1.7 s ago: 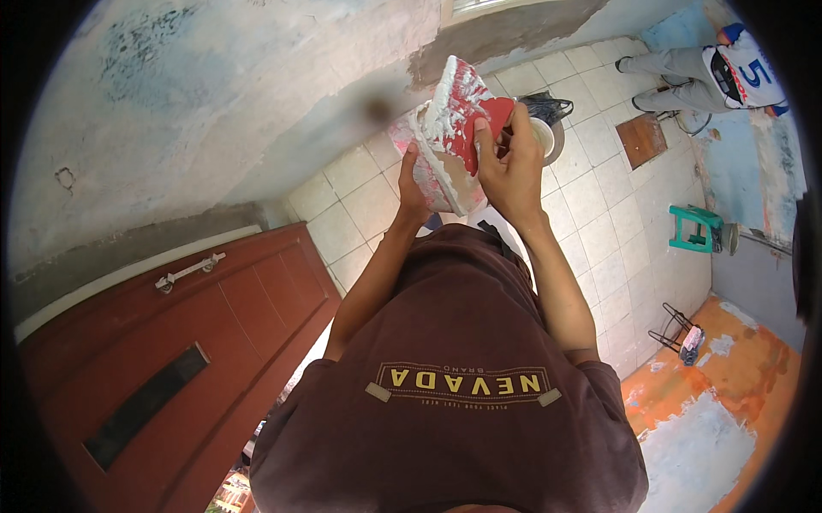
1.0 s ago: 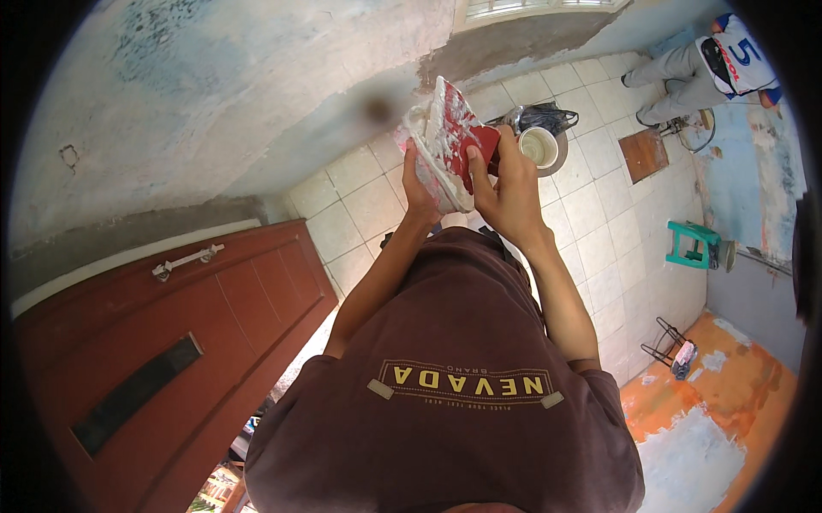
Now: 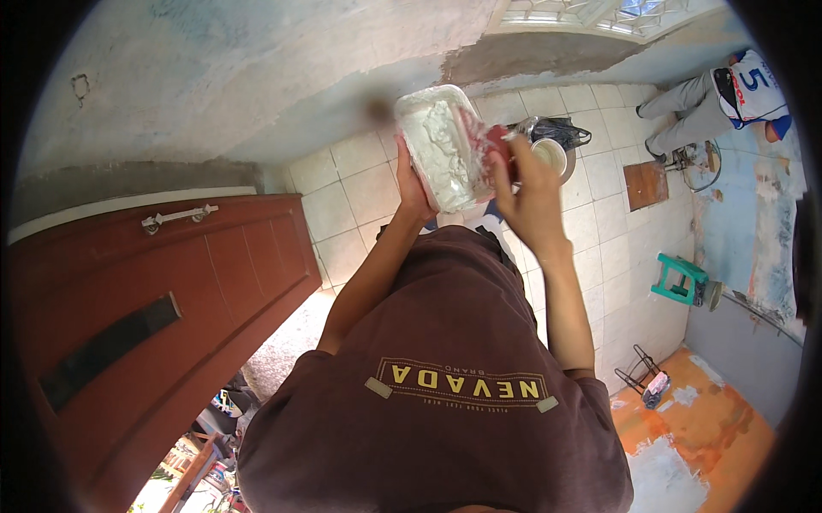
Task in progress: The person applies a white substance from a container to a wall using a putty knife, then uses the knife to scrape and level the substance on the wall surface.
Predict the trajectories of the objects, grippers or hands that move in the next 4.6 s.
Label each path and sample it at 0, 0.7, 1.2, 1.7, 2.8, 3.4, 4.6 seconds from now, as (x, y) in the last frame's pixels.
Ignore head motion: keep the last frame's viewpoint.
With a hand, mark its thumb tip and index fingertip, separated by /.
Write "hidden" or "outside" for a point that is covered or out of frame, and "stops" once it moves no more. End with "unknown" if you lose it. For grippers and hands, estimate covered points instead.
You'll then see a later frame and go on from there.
rectangular plastic putty tub: (442, 149) (444, 151) (445, 149) (448, 148) (449, 143) (458, 149) (486, 124)
red putty knife: (485, 146) (485, 134) (487, 125) (484, 115) (479, 141) (462, 151) (491, 117)
left hand: (394, 135)/(443, 118) (395, 137)/(442, 117) (392, 135)/(440, 116) (388, 134)/(442, 114) (390, 130)/(447, 115) (407, 130)/(459, 120) (427, 116)/(467, 103)
right hand: (495, 155)/(505, 152) (498, 143)/(508, 148) (496, 147)/(506, 153) (490, 138)/(500, 145) (486, 143)/(494, 138) (472, 155)/(478, 145) (496, 130)/(504, 125)

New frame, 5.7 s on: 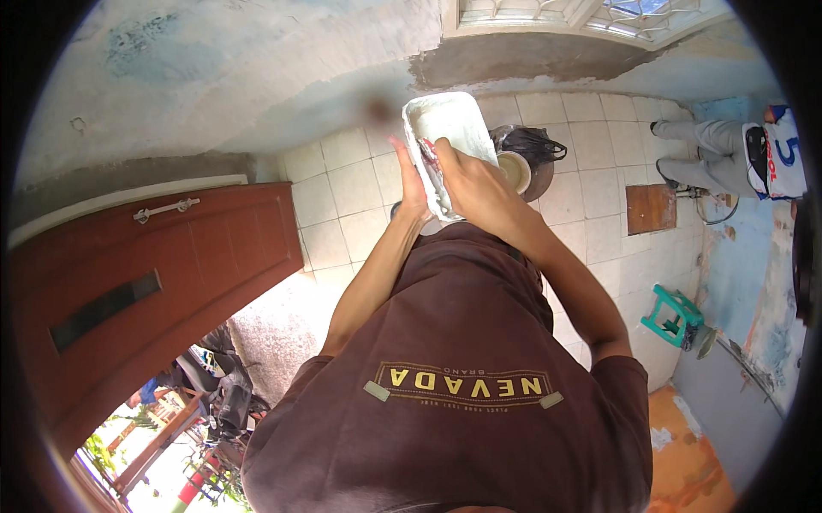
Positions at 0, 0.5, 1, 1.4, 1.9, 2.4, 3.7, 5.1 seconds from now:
rectangular plastic putty tub: (450, 147) (460, 153) (423, 147) (407, 142) (427, 151) (446, 154) (449, 155) (464, 138)
red putty knife: (432, 156) (449, 140) (441, 116) (420, 123) (452, 125) (474, 152) (455, 151) (452, 153)
left hand: (386, 137)/(437, 124) (398, 136)/(450, 119) (366, 142)/(409, 113) (353, 138)/(397, 108) (363, 145)/(420, 116) (392, 152)/(433, 122) (382, 142)/(438, 116) (419, 122)/(465, 112)
right hand: (445, 172)/(446, 159) (464, 155)/(465, 142) (451, 133)/(456, 122) (426, 138)/(432, 130) (460, 142)/(471, 142) (470, 162)/(477, 156) (467, 160)/(471, 147) (459, 168)/(470, 175)

